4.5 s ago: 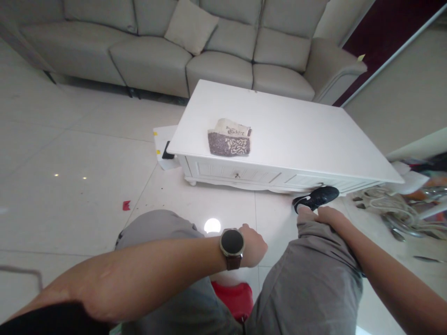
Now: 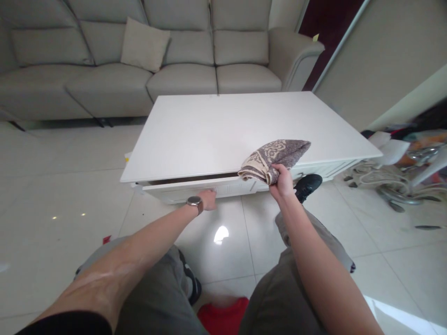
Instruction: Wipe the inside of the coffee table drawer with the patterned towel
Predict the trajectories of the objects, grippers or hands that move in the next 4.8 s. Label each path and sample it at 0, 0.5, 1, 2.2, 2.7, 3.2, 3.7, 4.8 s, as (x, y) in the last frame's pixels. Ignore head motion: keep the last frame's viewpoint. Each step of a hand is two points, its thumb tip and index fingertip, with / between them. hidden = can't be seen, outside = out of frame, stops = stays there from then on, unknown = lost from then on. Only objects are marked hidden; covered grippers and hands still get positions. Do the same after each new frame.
brown and cream patterned towel: (272, 158) (267, 159) (260, 159) (256, 160) (256, 159) (224, 182) (206, 188) (207, 193)
white-fronted wooden drawer: (203, 189) (204, 194) (202, 194) (207, 204) (206, 211) (194, 214) stops
left hand: (215, 207)/(214, 198) (220, 216)/(216, 214) (214, 210)/(207, 205) (209, 228)/(210, 225) (214, 248)/(215, 243) (194, 180)/(209, 182) (205, 194)/(212, 183) unknown
right hand: (272, 165)/(275, 165) (265, 164)/(268, 163) (258, 163)/(261, 161) (254, 162)/(257, 159) (254, 163)/(256, 159) (242, 181)/(238, 180) (208, 196)/(218, 170) (214, 201)/(203, 186)

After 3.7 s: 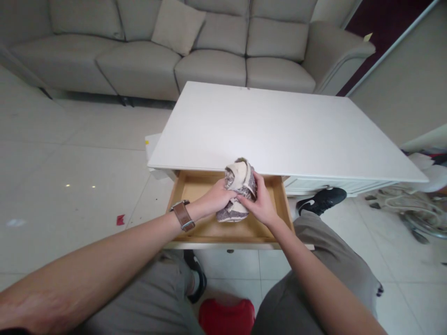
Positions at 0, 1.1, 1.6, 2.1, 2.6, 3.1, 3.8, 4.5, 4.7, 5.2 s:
brown and cream patterned towel: (238, 188) (241, 193) (238, 187) (242, 189) (241, 186) (239, 190) (242, 192) (247, 199) (252, 194) (237, 194)
right hand: (240, 196)/(251, 170) (246, 203)/(239, 186) (237, 216)/(245, 180) (251, 196)/(243, 186) (241, 210)/(230, 202) (248, 198)/(246, 180) (237, 207)/(233, 188) (263, 189)/(265, 182) (268, 187)/(272, 178) (247, 202)/(244, 186)

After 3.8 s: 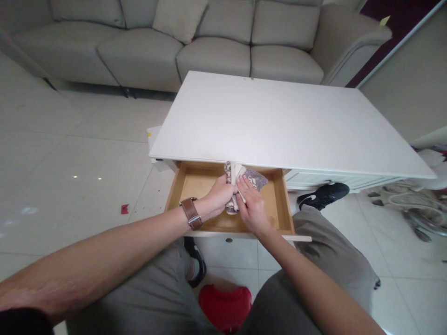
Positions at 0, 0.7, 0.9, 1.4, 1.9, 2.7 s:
brown and cream patterned towel: (242, 182) (247, 190) (252, 186) (237, 185) (240, 185) (247, 181)
left hand: (239, 193)/(243, 180) (225, 186)/(222, 177) (228, 192)/(224, 193) (233, 174)/(234, 176) (242, 181)/(244, 183) (242, 188)/(241, 171)
right hand: (236, 197)/(232, 179) (263, 181)/(265, 174) (268, 178)/(272, 170) (247, 193)/(244, 177) (237, 198)/(243, 176) (261, 175)/(268, 170)

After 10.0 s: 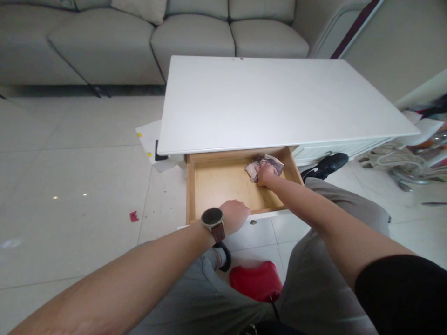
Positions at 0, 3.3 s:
brown and cream patterned towel: (264, 168) (248, 190)
right hand: (259, 184)/(258, 168) (251, 206)/(244, 203)

